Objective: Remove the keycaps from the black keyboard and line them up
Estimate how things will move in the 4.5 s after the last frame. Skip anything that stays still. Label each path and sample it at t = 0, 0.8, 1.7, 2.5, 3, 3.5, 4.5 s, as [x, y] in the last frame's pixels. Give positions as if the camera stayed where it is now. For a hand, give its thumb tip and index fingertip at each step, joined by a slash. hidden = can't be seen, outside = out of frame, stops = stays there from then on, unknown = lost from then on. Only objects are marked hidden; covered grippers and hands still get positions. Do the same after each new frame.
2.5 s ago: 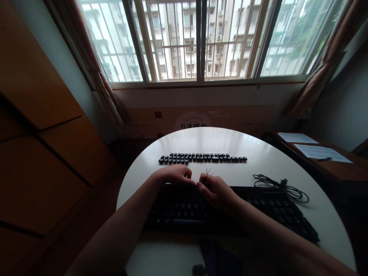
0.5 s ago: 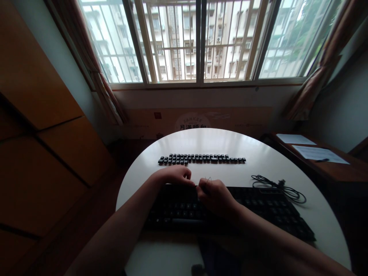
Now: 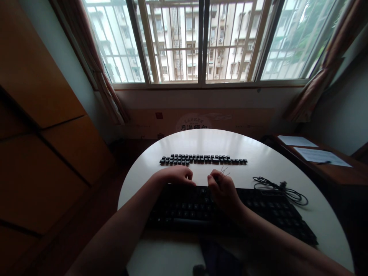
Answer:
wire keycap puller: [219, 178] [216, 176] [215, 179] [213, 180] [209, 185] stops
left hand: [196, 187]/[189, 185] [203, 189]/[202, 185] [202, 191]/[206, 188] [201, 190]/[207, 187] [202, 192]/[200, 193] stops
right hand: [209, 177]/[211, 186] [207, 178]/[209, 185] [206, 179]/[209, 185] [205, 180]/[208, 186] [202, 186]/[205, 192] stops

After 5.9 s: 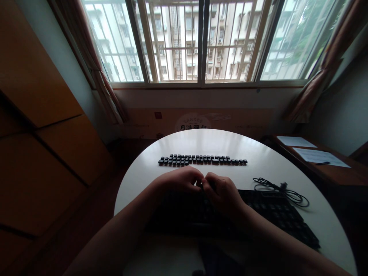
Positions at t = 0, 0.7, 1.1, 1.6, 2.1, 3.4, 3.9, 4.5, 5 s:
wire keycap puller: [212, 185] [224, 182] [223, 182] [223, 181] [222, 179] [219, 180] [218, 181] stops
black keycap: [199, 184] [199, 173] [185, 152] [188, 165] [185, 156] [190, 162] stops
left hand: [200, 190]/[200, 190] [200, 178]/[206, 174] [186, 156]/[188, 150] [189, 168]/[192, 165] [185, 158]/[187, 157] [190, 164]/[192, 162] [190, 165]/[192, 162] [198, 180]/[189, 181] [201, 187]/[187, 186]
right hand: [204, 182]/[206, 189] [213, 176]/[215, 185] [212, 175]/[216, 184] [212, 176]/[215, 185] [214, 172]/[216, 182] [209, 176]/[213, 184] [209, 176]/[214, 185] [204, 180]/[213, 191] [202, 183]/[209, 193]

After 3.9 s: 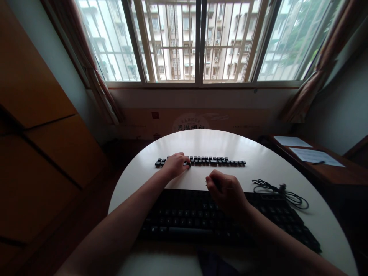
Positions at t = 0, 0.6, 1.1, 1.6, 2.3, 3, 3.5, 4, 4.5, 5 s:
wire keycap puller: [217, 184] [216, 181] [215, 182] [213, 185] [206, 197] [213, 194] [221, 186] [220, 184] [217, 185] [216, 187]
black keycap: hidden hidden hidden hidden hidden hidden [205, 196] [202, 188] stops
left hand: [188, 167]/[190, 164] [197, 183]/[187, 184] [199, 190]/[185, 189] [197, 190]/[184, 189] [199, 192]/[184, 188] [199, 193]/[185, 190] [200, 192]/[185, 189] [203, 187]/[204, 185] [200, 191]/[202, 190] [199, 190]/[201, 191]
right hand: [208, 179]/[213, 188] [203, 184]/[212, 195] [201, 186]/[208, 197] [198, 191]/[206, 202] [193, 204]/[206, 213] [199, 194]/[211, 208] [206, 180]/[213, 197] [206, 178]/[206, 189] [204, 180]/[202, 188] [205, 182]/[207, 191]

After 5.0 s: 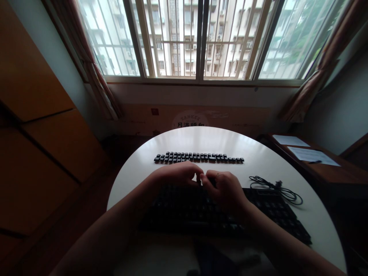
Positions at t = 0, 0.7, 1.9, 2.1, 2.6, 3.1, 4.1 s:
black keycap: [199, 182] [193, 166] [190, 167] stops
left hand: [197, 185]/[199, 186] [192, 169]/[197, 166] [191, 167]/[194, 167] [190, 167]/[195, 167] [190, 168]/[195, 167] [187, 164]/[188, 165] [190, 172]/[193, 170]
right hand: [203, 177]/[205, 186] [205, 172]/[211, 184] stops

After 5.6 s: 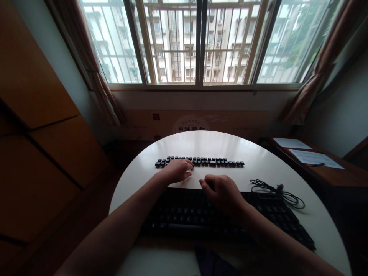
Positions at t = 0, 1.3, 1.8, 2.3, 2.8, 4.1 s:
wire keycap puller: [210, 184] [207, 189] [206, 189] [206, 189] [209, 186] [220, 176]
left hand: [190, 174]/[194, 173] [191, 175]/[192, 176] [191, 176]/[192, 176] [191, 177]/[193, 176] [191, 176]/[192, 176] [191, 169]/[181, 174]

